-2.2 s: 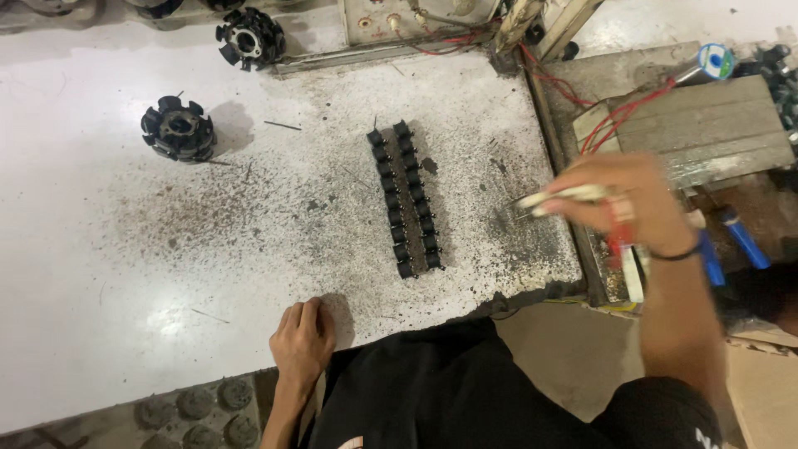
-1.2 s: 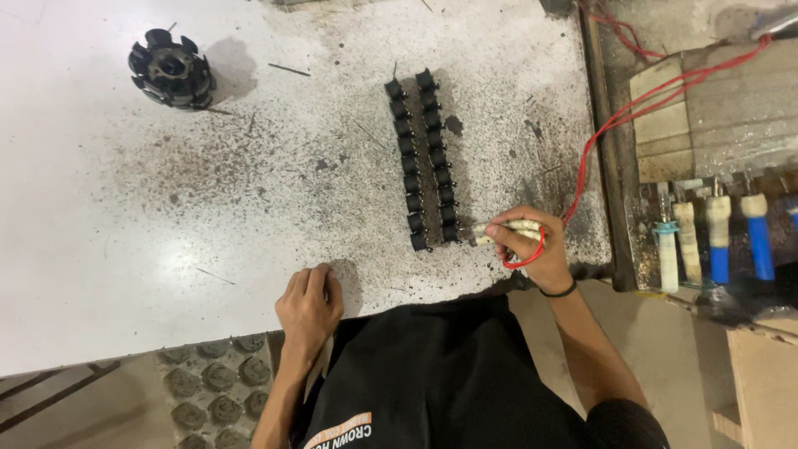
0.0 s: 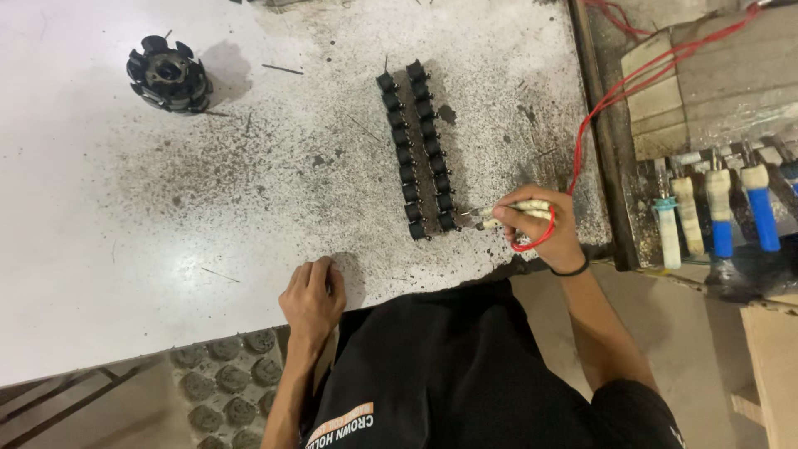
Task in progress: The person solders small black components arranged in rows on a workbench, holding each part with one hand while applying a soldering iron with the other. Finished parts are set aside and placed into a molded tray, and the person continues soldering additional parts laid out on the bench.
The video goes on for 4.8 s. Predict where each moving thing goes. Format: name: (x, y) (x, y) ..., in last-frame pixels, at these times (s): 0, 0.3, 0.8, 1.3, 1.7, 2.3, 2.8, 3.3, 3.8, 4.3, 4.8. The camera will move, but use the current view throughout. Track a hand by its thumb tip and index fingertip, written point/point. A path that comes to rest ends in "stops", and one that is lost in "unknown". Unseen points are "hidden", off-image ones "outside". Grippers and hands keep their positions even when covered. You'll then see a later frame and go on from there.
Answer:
cream two-pronged probe with red leads: (516, 212) (503, 214) (500, 207) (497, 206) (498, 204) (505, 193) (509, 183) (498, 170) stops
right hand: (500, 212)/(500, 208) (488, 216)/(487, 211) (483, 211)/(483, 206) (480, 210)/(480, 205) (481, 210)/(482, 205) (490, 194)/(490, 190) (491, 185)/(492, 180) (480, 172)/(481, 169) stops

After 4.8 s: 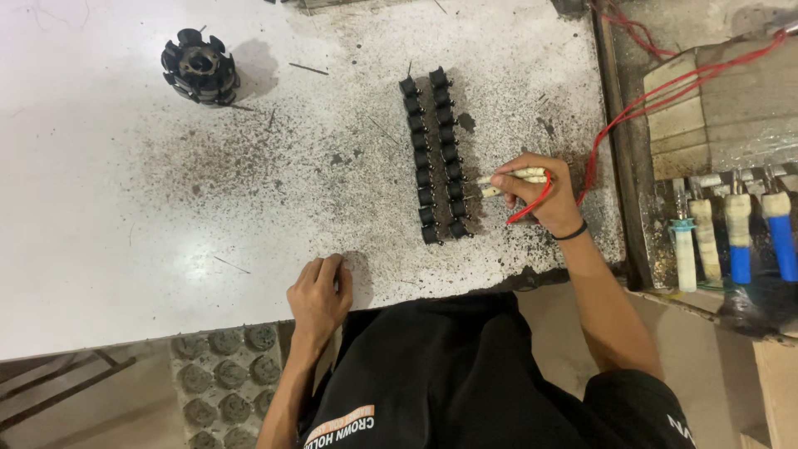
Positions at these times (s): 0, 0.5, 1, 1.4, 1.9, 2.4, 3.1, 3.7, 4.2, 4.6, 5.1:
cream two-pronged probe with red leads: (515, 180) (515, 177) (515, 160) (518, 158) (522, 156) (525, 155) (519, 157) (513, 141) (515, 137) (504, 126) (508, 102)
right hand: (497, 180)/(497, 177) (497, 178)/(498, 175) (499, 158)/(498, 153) (501, 158)/(501, 153) (506, 157)/(507, 151) (508, 156)/(509, 150) (503, 157)/(503, 151) (496, 141)/(497, 137) (498, 137)/(499, 131) (488, 125)/(489, 122) (492, 105)/(495, 100)

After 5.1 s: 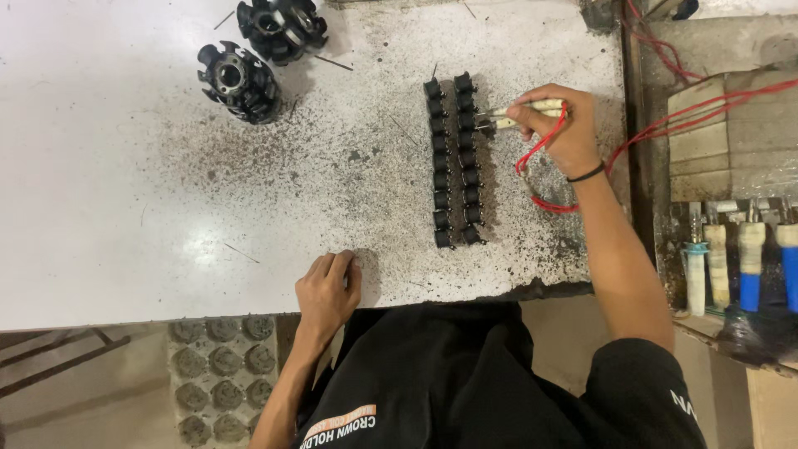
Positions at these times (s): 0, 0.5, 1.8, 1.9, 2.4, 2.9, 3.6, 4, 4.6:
cream two-pronged probe with red leads: (530, 112) (532, 104) (521, 73) (506, 77) (495, 80) (485, 92) (495, 123) (488, 135) (489, 158)
right hand: (513, 114)/(516, 109) (514, 105)/(517, 100) (499, 75)/(503, 69) (490, 79)/(493, 72) (477, 83)/(479, 78) (470, 95)/(474, 89) (478, 126)/(483, 119) (471, 136)/(476, 130) (472, 158)/(478, 149)

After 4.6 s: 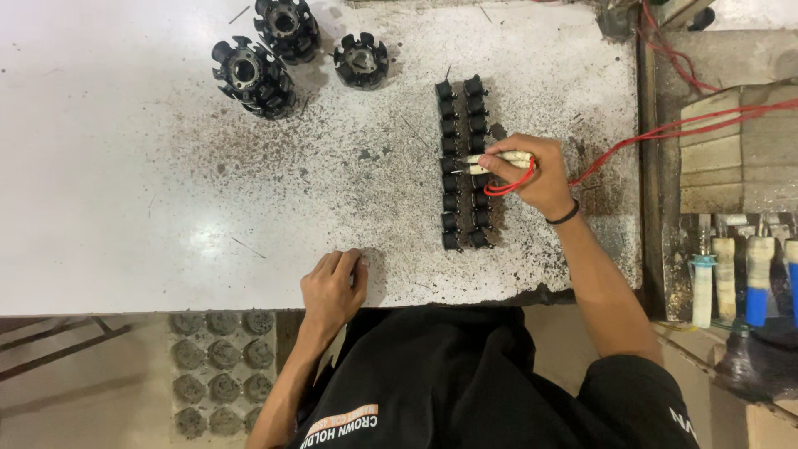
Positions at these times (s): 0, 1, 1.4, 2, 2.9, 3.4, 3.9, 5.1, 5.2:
cream two-pronged probe with red leads: (499, 162) (501, 204) (509, 222) (504, 240) (696, 120) (696, 120) (696, 120) hidden hidden
bunch of small black coils: (446, 109) (446, 109) (446, 109) (446, 109) (446, 109) (446, 109) (446, 109) (463, 113) (458, 115)
left hand: (360, 261)/(359, 256) (359, 261)/(358, 256) (358, 260)/(357, 257) (359, 260)/(357, 256) (362, 258)/(355, 251) (354, 259)/(357, 250) (339, 292)/(340, 269) (284, 261)/(283, 244) (285, 269)/(261, 264)
right hand: (482, 161)/(489, 153) (486, 203)/(492, 194) (491, 225)/(498, 211) (489, 249)/(496, 233) (699, 223)/(711, 214) (516, 249)/(518, 243) (364, 286)/(354, 281) (475, 108)/(447, 113) (468, 111)/(441, 112)

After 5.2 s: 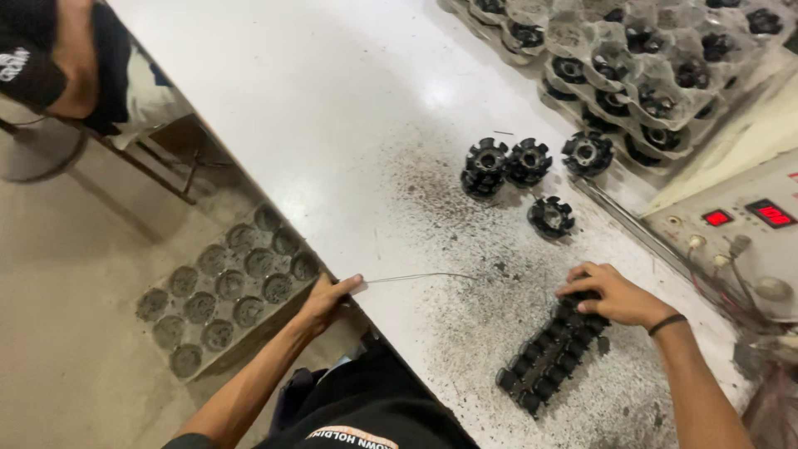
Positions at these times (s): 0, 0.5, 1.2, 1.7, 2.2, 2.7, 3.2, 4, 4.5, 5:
bunch of small black coils: (569, 307) (584, 193) (568, 35) stops
bunch of small black coils: (544, 340) (544, 340) (544, 341) (544, 342) (582, 187) (594, 13) (600, 6) stops
bunch of small black coils: (591, 324) (591, 324) (591, 324) (591, 324) (591, 324) (591, 324) (591, 324) (545, 22) (527, 3) (527, 3)
thin metal wire: (418, 276) (428, 261) (437, 259) stops
left hand: (360, 278)/(341, 259) (378, 287)/(375, 252) (384, 298)/(377, 264) (387, 293)/(386, 260) (385, 300)/(386, 267) (391, 269)/(390, 263) (380, 292)/(381, 275) (381, 302)/(387, 274) (379, 307)/(387, 281) (374, 296)/(380, 270)
right hand: (579, 312)/(557, 294) (580, 205)/(575, 186) (581, 101)/(556, 86) (548, 371)/(521, 349) (580, 197)/(571, 177) (597, 9)/outside (622, 333)/(569, 316) (536, 27)/(547, 2) (590, 286)/(548, 270) (561, 390)/(560, 365)

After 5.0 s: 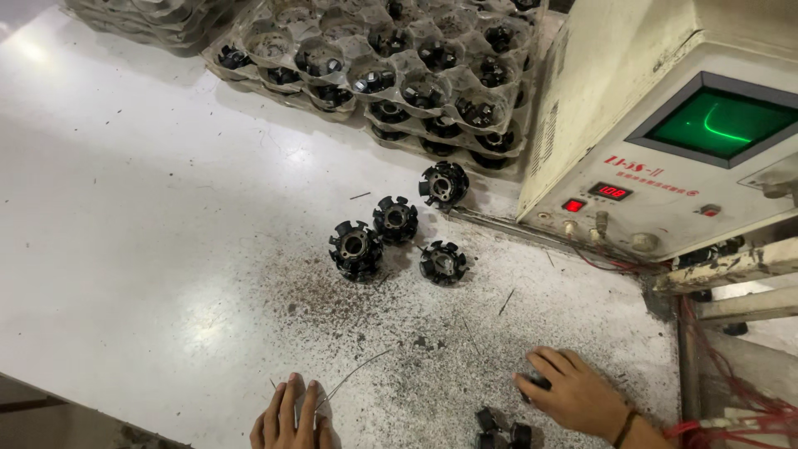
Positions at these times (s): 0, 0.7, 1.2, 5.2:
bunch of small black coils: (536, 378) (368, 20) (341, 24) (341, 24)
left hand: (318, 417)/(312, 385) (326, 389)/(317, 381) (323, 409)/(318, 391) unknown
right hand: (535, 401)/(523, 377) (348, 22)/outside (473, 408)/(458, 385) (423, 43)/(429, 48)

